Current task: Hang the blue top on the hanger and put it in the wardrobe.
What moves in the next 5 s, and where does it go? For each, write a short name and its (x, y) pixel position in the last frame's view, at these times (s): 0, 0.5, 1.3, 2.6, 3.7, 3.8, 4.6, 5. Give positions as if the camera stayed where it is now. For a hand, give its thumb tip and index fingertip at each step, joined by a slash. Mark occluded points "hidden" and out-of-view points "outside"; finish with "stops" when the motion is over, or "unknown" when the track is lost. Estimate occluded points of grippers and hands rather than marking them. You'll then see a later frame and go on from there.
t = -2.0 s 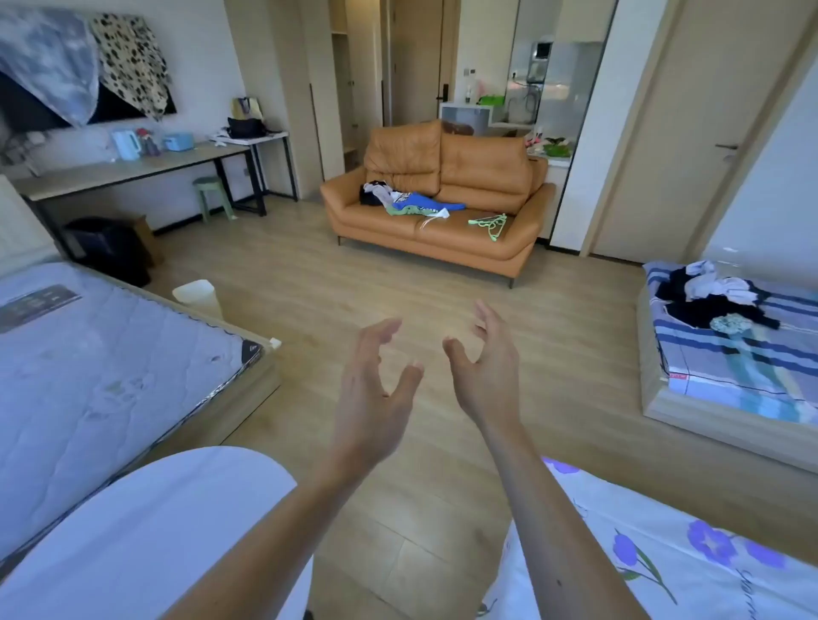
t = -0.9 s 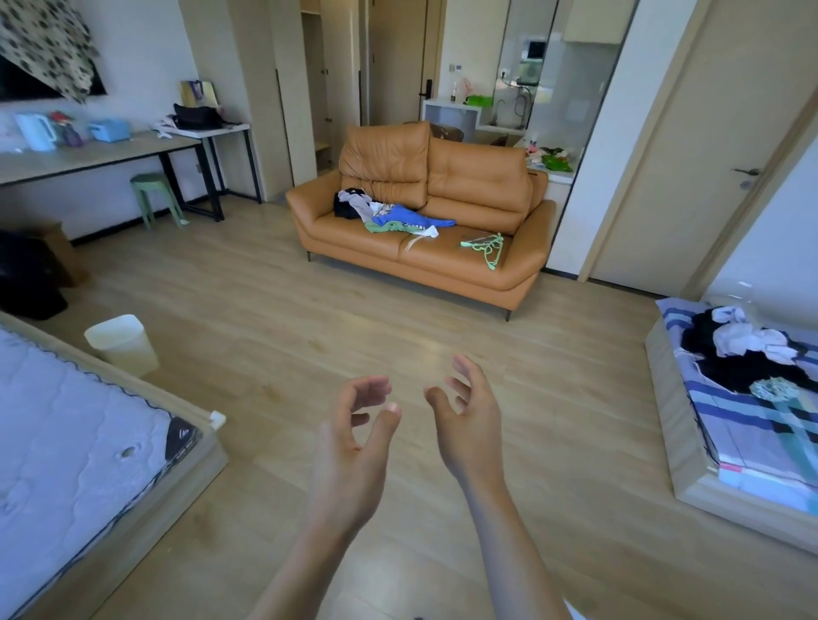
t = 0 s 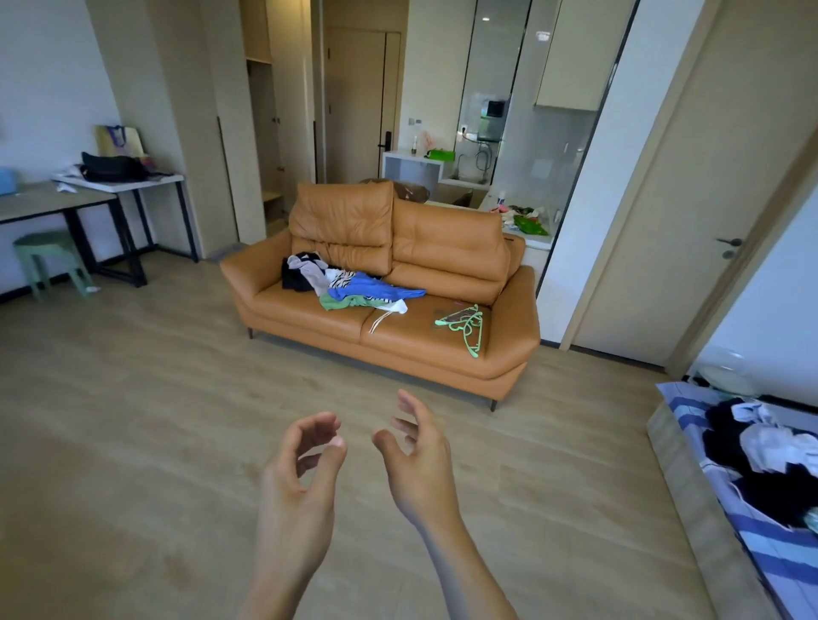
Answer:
blue long-sleeved top: (371, 288) (371, 288) (371, 288) (371, 288) (373, 298) (373, 299) (385, 250) (390, 206)
left hand: (340, 444)/(343, 422) (331, 300)/(332, 294) (328, 219)/(329, 218) (359, 229)/(360, 230) (377, 279)/(377, 280) (377, 279)/(377, 280) (386, 240)/(387, 240) (387, 190)/(391, 185)
right hand: (379, 431)/(396, 390) (359, 312)/(372, 294) (344, 237)/(351, 231) (370, 233)/(375, 234) (386, 292)/(397, 301) (385, 293)/(394, 303) (401, 238)/(398, 241) (394, 178)/(395, 179)

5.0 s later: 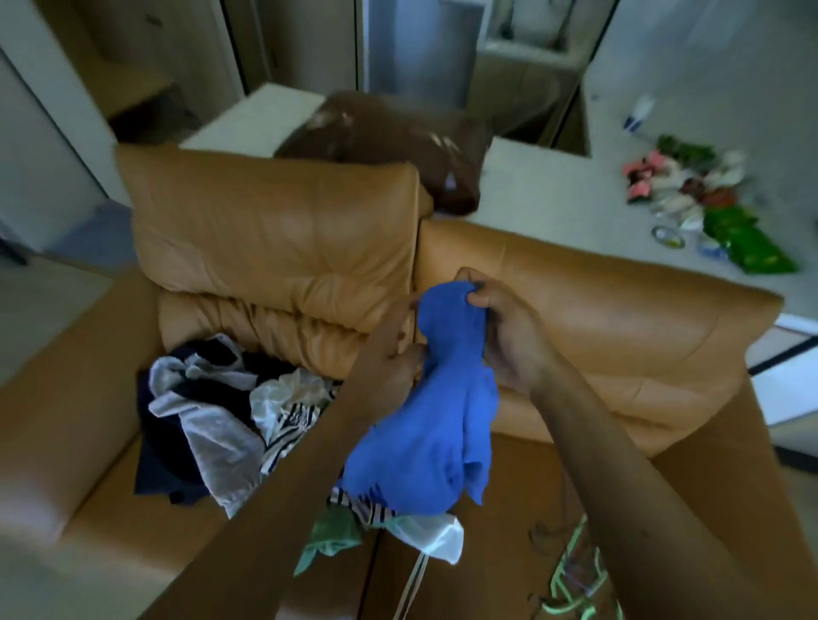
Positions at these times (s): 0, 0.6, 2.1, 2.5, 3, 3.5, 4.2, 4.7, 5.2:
blue long-sleeved top: (437, 415) (473, 352) (483, 310) (477, 325) (505, 332) (479, 352) (513, 463) (532, 506) (530, 506)
left hand: (420, 344)/(437, 304) (480, 196)/(445, 247) (420, 133)/(425, 118) (356, 77)/(398, 107) (324, 127)/(348, 139) (336, 150)/(346, 160) (526, 375)/(488, 382) (548, 490)/(526, 498) (541, 512)/(519, 515)
right hand: (463, 302)/(467, 301) (589, 174)/(581, 180) (734, 159)/(713, 196) (815, 201)/(795, 180) (688, 174)/(738, 158) (712, 267)/(682, 259) (612, 418)/(622, 439) (581, 542)/(586, 540) (573, 545)/(594, 544)

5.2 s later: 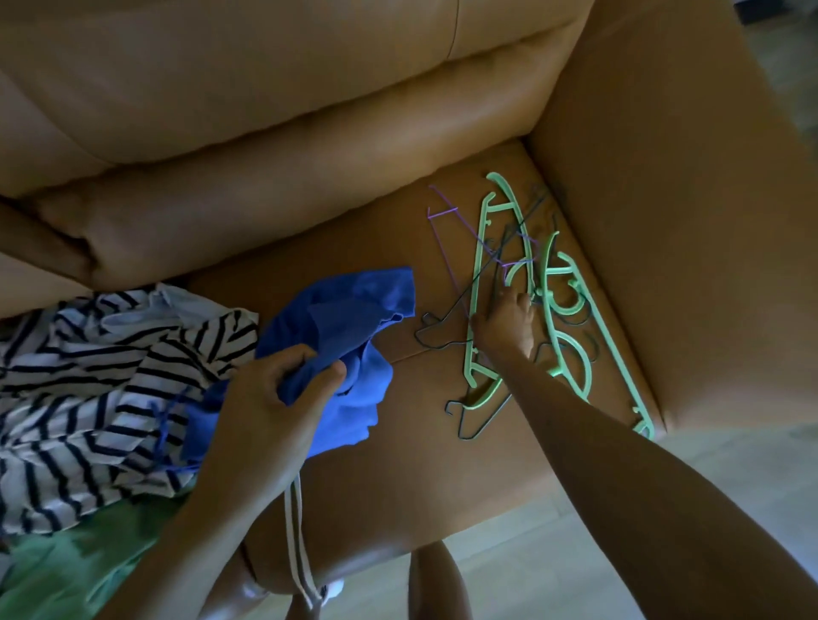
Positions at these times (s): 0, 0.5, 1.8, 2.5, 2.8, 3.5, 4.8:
blue long-sleeved top: (339, 352) (329, 356) (83, 501) hidden hidden hidden hidden
purple wire hanger: (470, 262) (450, 285) (612, 24) hidden hidden hidden hidden
left hand: (340, 366)/(304, 400) (314, 381)/(282, 418) (37, 470)/outside unknown
right hand: (476, 316)/(502, 295) (480, 282)/(490, 299) (543, 135)/(532, 174) unknown

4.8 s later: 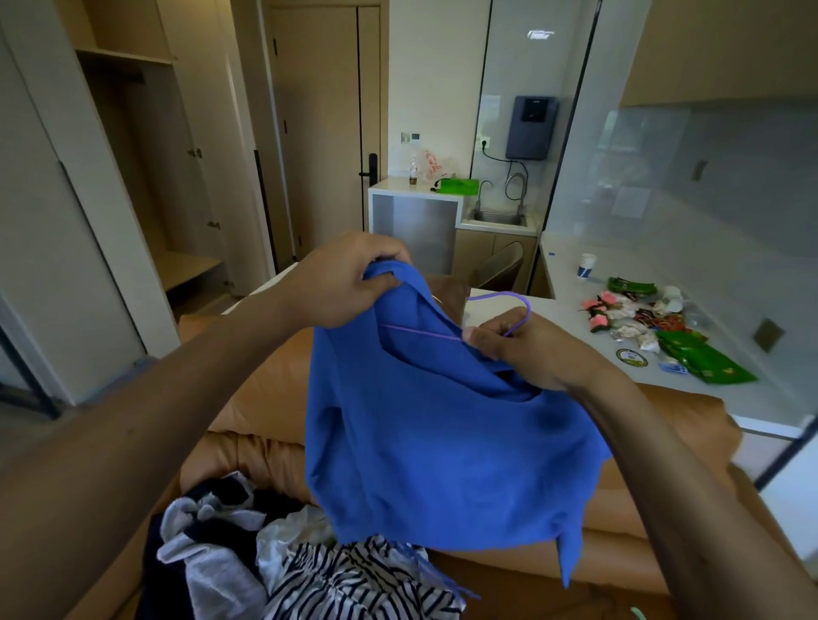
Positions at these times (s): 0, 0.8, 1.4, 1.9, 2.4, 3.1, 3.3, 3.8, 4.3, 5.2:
blue long-sleeved top: (441, 441) (427, 421) (415, 408) (435, 428) (411, 384) (421, 404) (451, 401) (451, 383) (477, 397) (511, 401)
purple wire hanger: (454, 332) (456, 285) (408, 243) (431, 289) (389, 235) (451, 257) (481, 246) (498, 241) (506, 237) (521, 239)
left hand: (397, 273)/(406, 282) (358, 277)/(352, 280) (317, 251)/(312, 249) (349, 281)/(346, 275) (313, 249)/(296, 272) (344, 269)/(334, 264) (319, 263)/(314, 255) (304, 216)/(292, 256) (343, 202)/(338, 242) (440, 232)/(420, 267)
right hand: (467, 326)/(484, 368) (604, 340)/(586, 323) (580, 308)/(543, 313) (505, 368)/(490, 372) (571, 257)/(557, 264) (543, 273)/(559, 306) (564, 263)/(583, 295) (592, 261)/(610, 296) (604, 259)/(627, 297) (613, 255)/(645, 291)

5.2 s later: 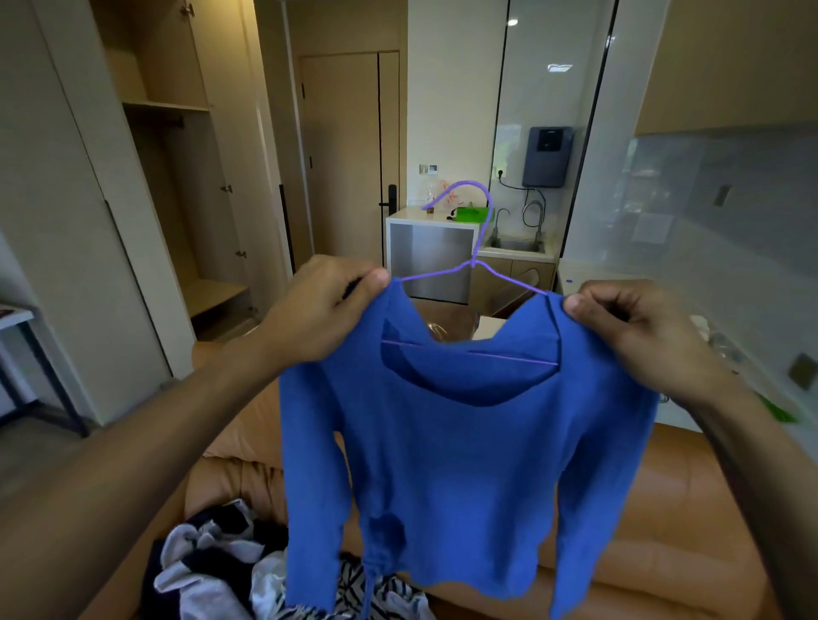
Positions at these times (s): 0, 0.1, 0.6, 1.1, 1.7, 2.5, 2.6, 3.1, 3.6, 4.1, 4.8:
blue long-sleeved top: (460, 447) (457, 452) (411, 468) (209, 553) outside outside outside outside outside (105, 268) (201, 226)
purple wire hanger: (473, 281) (472, 286) (408, 289) (106, 360) outside outside outside outside outside (85, 205) (187, 183)
left hand: (392, 274)/(376, 308) (396, 289)/(379, 313) (322, 283)/(313, 312) (25, 373)/(36, 353) outside outside outside outside outside (51, 224)/(63, 230) (176, 200)/(181, 200)
right hand: (566, 297)/(603, 335) (570, 297)/(599, 334) (537, 340)/(555, 359) (228, 420)/(251, 440) outside outside outside outside outside (88, 221)/(89, 232) (195, 197)/(194, 200)

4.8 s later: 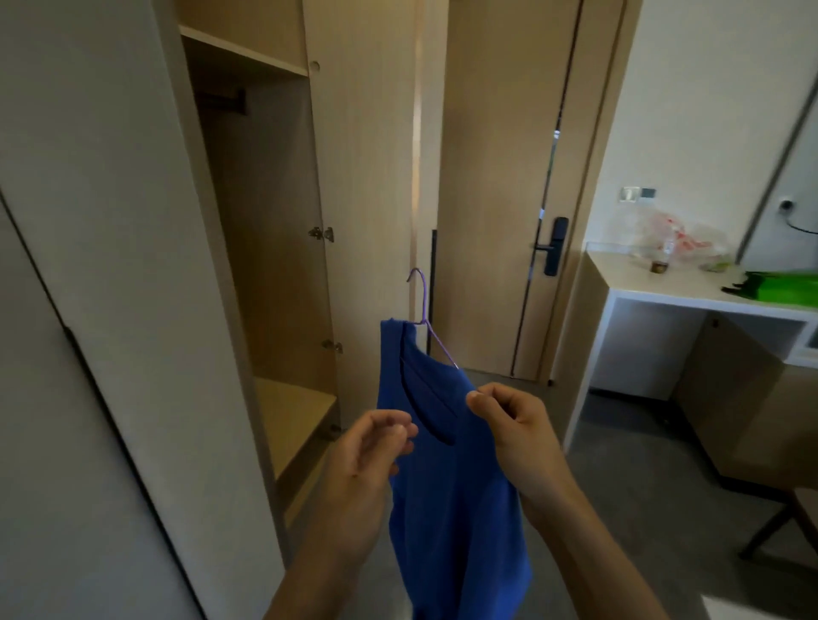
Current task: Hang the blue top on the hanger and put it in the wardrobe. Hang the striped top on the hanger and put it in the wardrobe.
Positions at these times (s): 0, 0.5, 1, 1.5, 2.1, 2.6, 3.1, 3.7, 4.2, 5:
blue long-sleeved top: (454, 492) (389, 288) (320, 213) (281, 180) (268, 183) (271, 182) (292, 176) hidden hidden hidden
purple wire hanger: (427, 330) (367, 208) (301, 147) (255, 107) (234, 115) (246, 118) hidden hidden hidden hidden
left hand: (396, 425)/(413, 421) (358, 259)/(365, 257) (293, 189)/(298, 192) (256, 139)/(263, 142) (256, 142)/(259, 149) (256, 151)/(259, 156) (257, 187)/(247, 192) (413, 312)/(397, 335) (579, 498)/(557, 568) unknown
right hand: (468, 396)/(480, 427) (396, 240)/(402, 251) (319, 167)/(320, 177) (272, 115)/(270, 126) (246, 123)/(244, 128) (255, 126)/(259, 129) (243, 178)/(233, 181) (366, 317)/(356, 320) outside unknown

